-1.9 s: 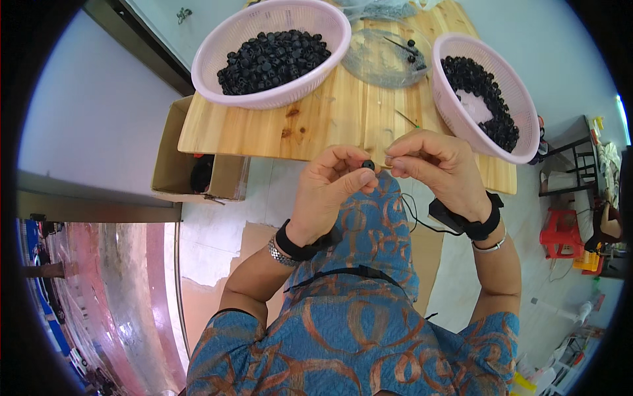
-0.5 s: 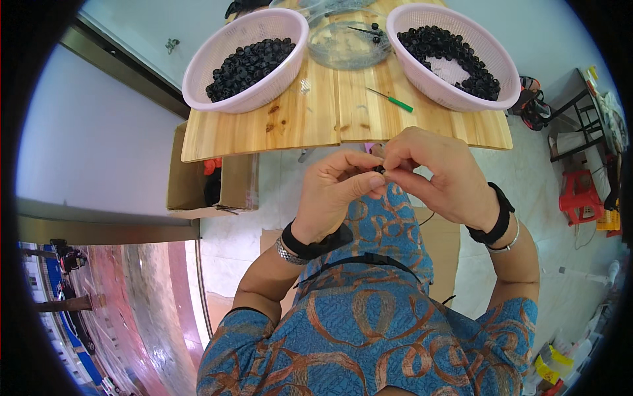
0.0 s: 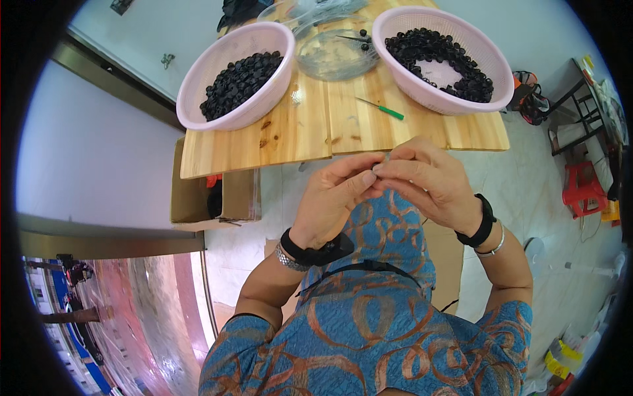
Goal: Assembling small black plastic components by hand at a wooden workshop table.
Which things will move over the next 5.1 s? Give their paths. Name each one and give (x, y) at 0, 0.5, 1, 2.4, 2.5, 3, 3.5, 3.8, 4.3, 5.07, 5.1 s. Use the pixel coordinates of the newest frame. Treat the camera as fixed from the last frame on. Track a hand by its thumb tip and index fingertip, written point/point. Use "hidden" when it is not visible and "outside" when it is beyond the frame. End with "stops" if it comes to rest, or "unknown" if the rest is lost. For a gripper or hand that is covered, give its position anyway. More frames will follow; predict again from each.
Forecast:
small black plastic plunger: (377, 168) (388, 189) (373, 184) (375, 179) (380, 180) (385, 195) (398, 218) (413, 226) (407, 208) (389, 202) (390, 201)
round black plastic housing: hidden hidden hidden (372, 193) (375, 192) (377, 202) (378, 213) (379, 220) (376, 209) (373, 201) (374, 200)
tiny metal spring: hidden hidden hidden (373, 180) (379, 179) (383, 195) (395, 217) (410, 226) (403, 208) (383, 201) (384, 201)
left hand: (366, 175)/(377, 156) (380, 191)/(389, 179) (365, 187)/(374, 176) (363, 186)/(376, 171) (365, 186)/(377, 171) (371, 201)/(380, 191) (380, 224)/(388, 214) (373, 224)/(381, 209) (369, 221)/(373, 195) (367, 211)/(369, 186) (367, 212)/(369, 186)
right hand: (394, 184)/(388, 167) (448, 72)/(448, 68) (437, 90)/(437, 85) (380, 190)/(377, 172) (383, 191)/(380, 172) (394, 202)/(390, 190) (396, 229)/(401, 213) (411, 237)/(417, 217) (406, 221)/(410, 201) (389, 216)/(391, 196) (389, 216)/(392, 195)

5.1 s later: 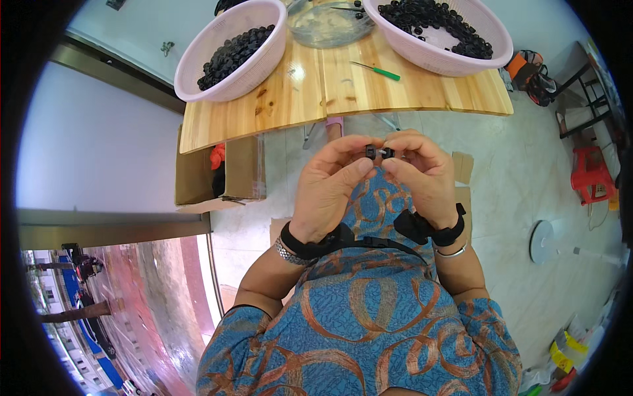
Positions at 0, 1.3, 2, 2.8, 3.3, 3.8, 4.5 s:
left hand: (363, 163)/(365, 137) (348, 149)/(363, 137) (354, 152)/(366, 138) (356, 155)/(366, 141) (354, 151)/(369, 141) (357, 155)/(369, 143) (363, 161)/(371, 145)
right hand: (387, 168)/(389, 146) (380, 163)/(386, 152) (385, 165)/(393, 155) (387, 168)/(396, 158) stops

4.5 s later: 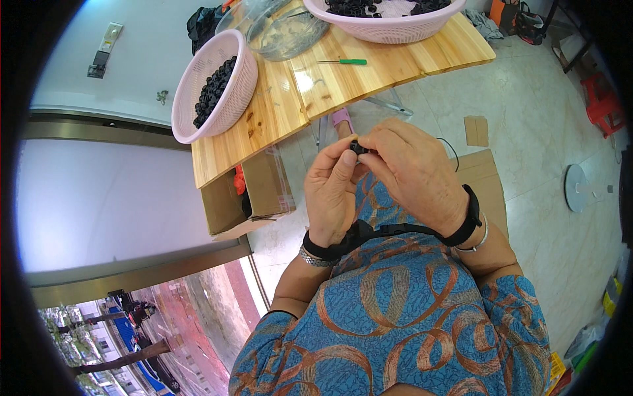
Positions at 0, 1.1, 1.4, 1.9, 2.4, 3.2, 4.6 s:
small black plastic plunger: (364, 149) (366, 147) (367, 147) (367, 149) (376, 161) (385, 164) (363, 157)
round black plastic housing: (355, 147) (358, 145) (358, 144) (358, 146) (372, 159) (382, 164) (359, 157)
right hand: (376, 162)/(373, 147) (377, 155)/(377, 142) (378, 156)/(377, 143) (376, 156)/(382, 147) (381, 173)/(381, 143) (388, 177)/(391, 156) (372, 170)/(360, 147)

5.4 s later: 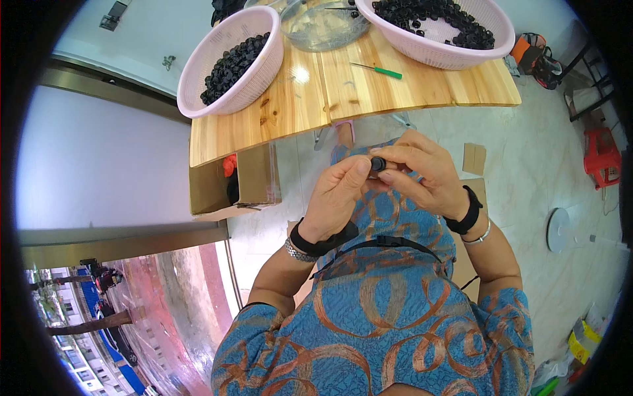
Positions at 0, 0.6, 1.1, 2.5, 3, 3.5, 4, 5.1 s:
small black plastic plunger: (382, 163) (377, 159) (382, 174) (388, 172) (263, 59) hidden hidden hidden
round black plastic housing: (377, 163) (374, 159) (379, 174) (384, 172) (259, 59) hidden hidden hidden
left hand: (362, 162)/(385, 159) (369, 156)/(368, 159) (370, 173)/(383, 173) (373, 176)/(388, 174) (255, 76)/(262, 53) outside (276, 17)/(279, 18) outside
right hand: (389, 177)/(382, 155) (381, 171)/(382, 149) (383, 188)/(386, 168) (385, 186)/(392, 168) (393, 168)/(396, 144) (396, 165)/(398, 150) (414, 155)/(417, 145) (408, 139)/(410, 123)

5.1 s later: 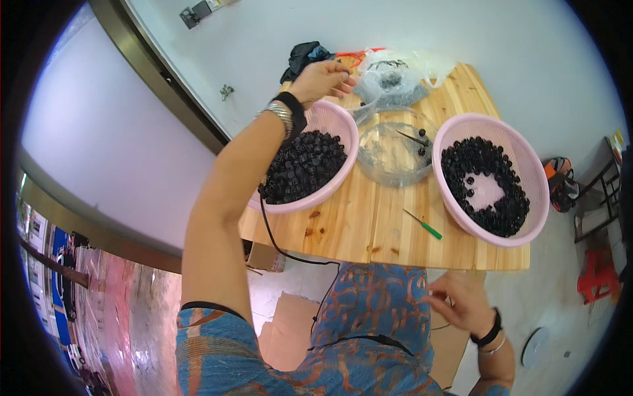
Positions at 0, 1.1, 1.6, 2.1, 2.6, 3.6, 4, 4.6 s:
small black plastic plunger: (349, 73) (339, 288) (354, 263) (354, 248) (376, 253) (359, 255) (374, 269) (392, 274)
tiny metal spring: hidden hidden (398, 126) (385, 182) (390, 205) (381, 254) (376, 273) (395, 276)
left hand: (346, 75)/(351, 73) (337, 295)/(342, 284) (353, 270)/(356, 258) (353, 256)/(355, 243) (372, 261)/(379, 247) (359, 266)/(361, 249) (374, 278)/(372, 261) (388, 285)/(392, 267)
right hand: (428, 300)/(434, 289) (383, 148)/(386, 147) (399, 117)/(400, 121) (398, 186)/(390, 179) (401, 212)/(396, 201) (376, 245)/(367, 239) (390, 274)/(385, 264) (405, 281)/(408, 273)

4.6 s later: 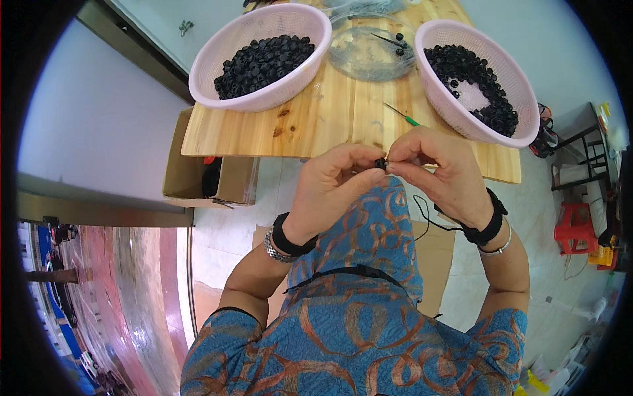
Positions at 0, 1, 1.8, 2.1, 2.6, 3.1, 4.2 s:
small black plastic plunger: (381, 163) (368, 177) (383, 166) (379, 177) (387, 184) (419, 181) (413, 187)
round black plastic housing: hidden hidden (388, 179) (384, 190) (391, 192) (379, 179) (387, 182)
tiny metal spring: (386, 162) (370, 177) (384, 164) (380, 174) (386, 181) (415, 180) (410, 186)
left hand: (377, 177)/(379, 156) (359, 180)/(369, 173) (371, 173)/(381, 157) (371, 185)/(379, 168) (373, 193)/(387, 176) (366, 182)/(377, 165) (378, 192)/(385, 171)
right hand: (397, 168)/(401, 158) (460, 87)/(462, 88) (397, 191)/(390, 171) (393, 195)/(392, 175) (388, 203)/(398, 184) (417, 193)/(424, 174) (417, 197)/(413, 176)

